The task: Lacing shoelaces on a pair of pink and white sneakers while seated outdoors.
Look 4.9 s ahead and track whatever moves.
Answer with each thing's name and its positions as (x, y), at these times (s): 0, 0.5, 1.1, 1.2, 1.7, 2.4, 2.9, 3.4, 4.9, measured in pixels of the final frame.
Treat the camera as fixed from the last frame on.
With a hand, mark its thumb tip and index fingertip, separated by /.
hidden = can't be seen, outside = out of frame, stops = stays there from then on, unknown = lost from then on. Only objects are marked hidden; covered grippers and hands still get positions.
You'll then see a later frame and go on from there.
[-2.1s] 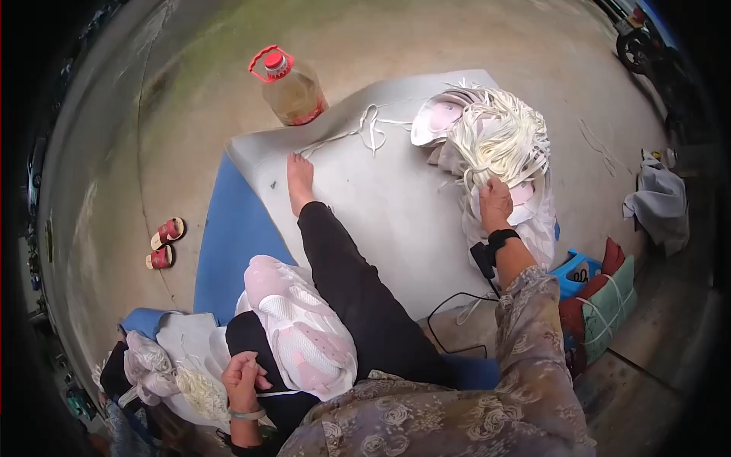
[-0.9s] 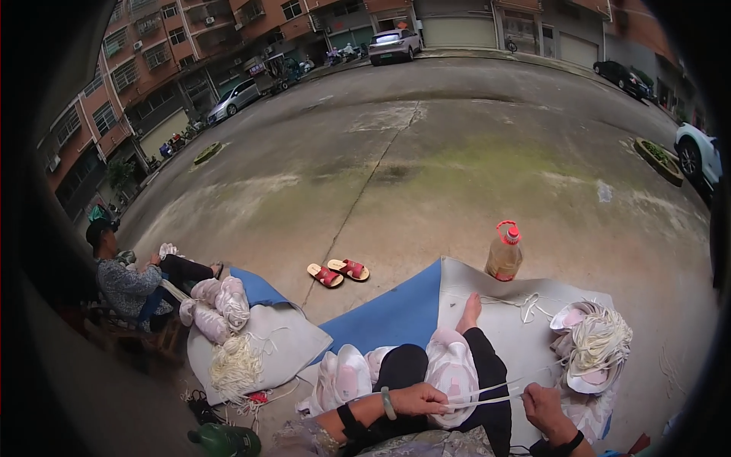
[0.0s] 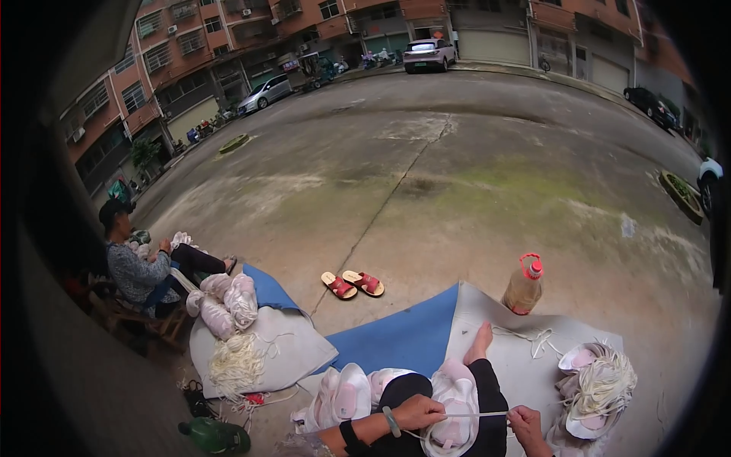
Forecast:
white flat shoelace: (466, 415) (463, 415) (461, 402) (461, 402) (460, 401) (456, 403) (459, 402) (458, 407) (450, 405)
left hand: (443, 418)/(439, 418) (459, 417)/(458, 413) (452, 402)/(448, 398) (455, 402)/(450, 398) (455, 403)/(451, 398) (454, 405)/(451, 397) (449, 414)/(447, 401) stops
right hand: (511, 412)/(507, 419) (462, 417)/(458, 411) (473, 404)/(473, 403) (472, 404)/(473, 403) (471, 405)/(472, 404) (461, 409)/(466, 406) (465, 410)/(470, 405) (469, 410)/(470, 410) (454, 407)/(455, 406)

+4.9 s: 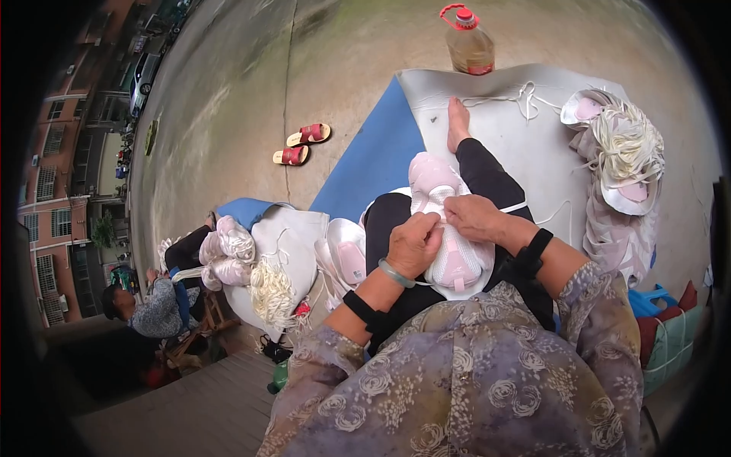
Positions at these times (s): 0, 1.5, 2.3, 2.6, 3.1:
left hand: (438, 229)/(438, 221) (348, 228)/(345, 232) (388, 227)/(390, 223) (259, 229)/(260, 222) (232, 285)/(233, 279)
right hand: (450, 217)/(452, 215) (495, 223)/(490, 206) (544, 219)/(548, 220) (596, 208)/(600, 207) (642, 52)/(636, 50)

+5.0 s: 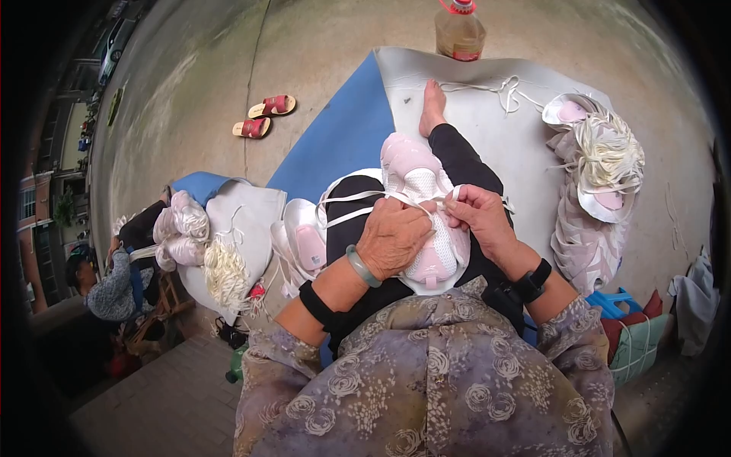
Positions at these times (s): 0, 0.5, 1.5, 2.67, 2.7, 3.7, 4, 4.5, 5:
white flat shoelace: (427, 203) (426, 204) (400, 223) (412, 206) (412, 205) (413, 205) (411, 206) (415, 200) (424, 191)
pink and white sneaker upper: (425, 215) (425, 215) (424, 214) (427, 213) (427, 212) (425, 212) (423, 212) (421, 209) (428, 199)
left hand: (426, 236)/(425, 229) (425, 235)/(424, 228) (370, 201)/(384, 208) (401, 201)/(396, 215) (402, 201)/(395, 215) (409, 221)/(403, 202) (404, 230)/(398, 211) (403, 222)/(397, 215) (408, 223)/(408, 207)
right hand: (447, 201)/(452, 209) (446, 205)/(451, 211) (420, 241)/(411, 243) (435, 228)/(421, 215) (435, 228)/(421, 215) (433, 222)/(422, 208) (424, 226)/(418, 215) (413, 227)/(416, 215) (410, 218)/(417, 207)

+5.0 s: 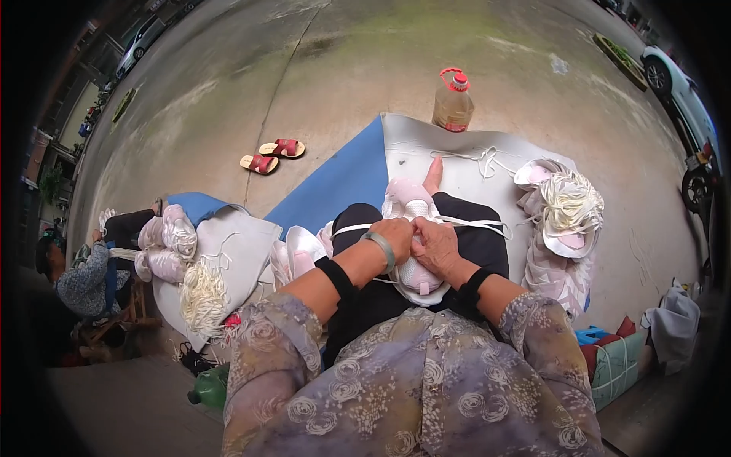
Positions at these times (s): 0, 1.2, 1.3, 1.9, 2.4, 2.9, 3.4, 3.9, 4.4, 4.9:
white flat shoelace: (419, 221) (415, 225) (412, 225) (415, 236) (422, 234) (415, 231) (413, 233) (411, 240) (424, 220) (429, 214)
left hand: (404, 246)/(405, 234) (403, 236)/(399, 229) (401, 236)/(397, 231) (396, 236)/(389, 232) (398, 237)/(386, 228) (404, 230)/(398, 223) (398, 216)/(401, 202) (401, 225)/(405, 214) (412, 236)/(394, 222) (413, 232)/(392, 215)
right hand: (407, 241)/(412, 233) (408, 240)/(415, 237) (405, 239)/(413, 238) (462, 275)/(471, 277) (518, 295)/(523, 289) (439, 254)/(443, 251) (457, 281)/(465, 282) (509, 339)/(515, 337) (410, 267)/(419, 222) (413, 242)/(419, 230)

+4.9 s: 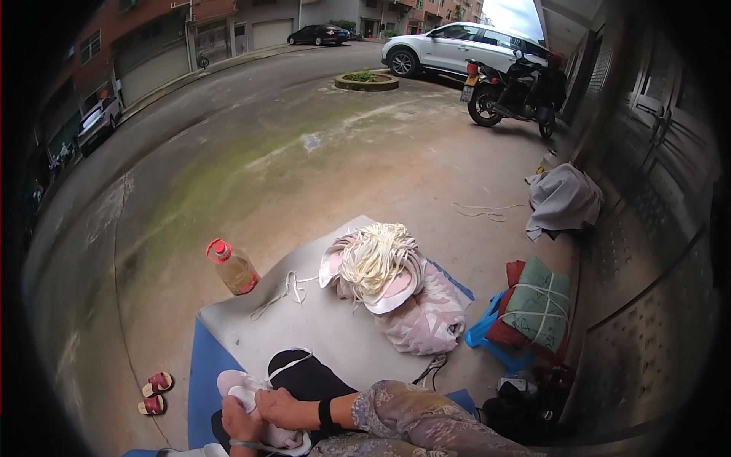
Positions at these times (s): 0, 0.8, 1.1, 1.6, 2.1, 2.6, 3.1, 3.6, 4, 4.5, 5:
white flat shoelace: (260, 385) (260, 384) (264, 381) (262, 389) (270, 408) (259, 408) (260, 411) (253, 415) (241, 411) (252, 411) (263, 409)
left hand: (262, 405)/(239, 405) (262, 407)/(251, 415) (264, 408)/(256, 414) (268, 410)/(265, 414) outside (245, 433)/(240, 431) outside (218, 449)/(219, 451) (186, 429)/(187, 424) outside/(201, 454) outside
right hand: (268, 411)/(263, 401) (268, 411)/(267, 402) (271, 413)/(270, 407) (272, 408)/(268, 402) (282, 410)/(268, 382) (272, 389)/(266, 373) (282, 404)/(273, 385) (292, 401)/(299, 403) (289, 386)/(282, 384) (311, 394)/(303, 393) (309, 392)/(307, 393)

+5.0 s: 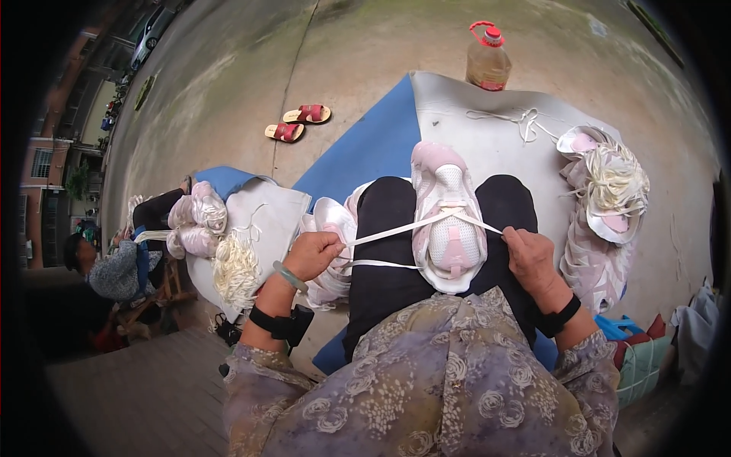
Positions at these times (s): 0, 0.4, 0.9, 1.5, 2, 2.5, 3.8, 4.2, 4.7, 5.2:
white flat shoelace: (449, 213) (449, 212) (448, 213) (447, 213) (456, 212) (461, 205) (460, 254) (450, 256) (449, 258) (443, 254)
left hand: (344, 251)/(337, 256) (317, 268)/(313, 273) (233, 286)/(235, 291) (267, 248)/(267, 240) (449, 241)/(464, 222) (463, 230)/(470, 241) (492, 339)/(472, 331) (500, 354)/(482, 340) (498, 336)/(478, 329) (498, 340)/(480, 331)
right hand: (510, 238)/(510, 238) (567, 254)/(566, 249) (651, 287)/(654, 283) (606, 263)/(609, 262) (477, 246)/(469, 239) (472, 224)/(467, 218) (554, 182)/(553, 193) (457, 210)/(460, 203) (444, 215)/(445, 213) (439, 202)/(439, 200)

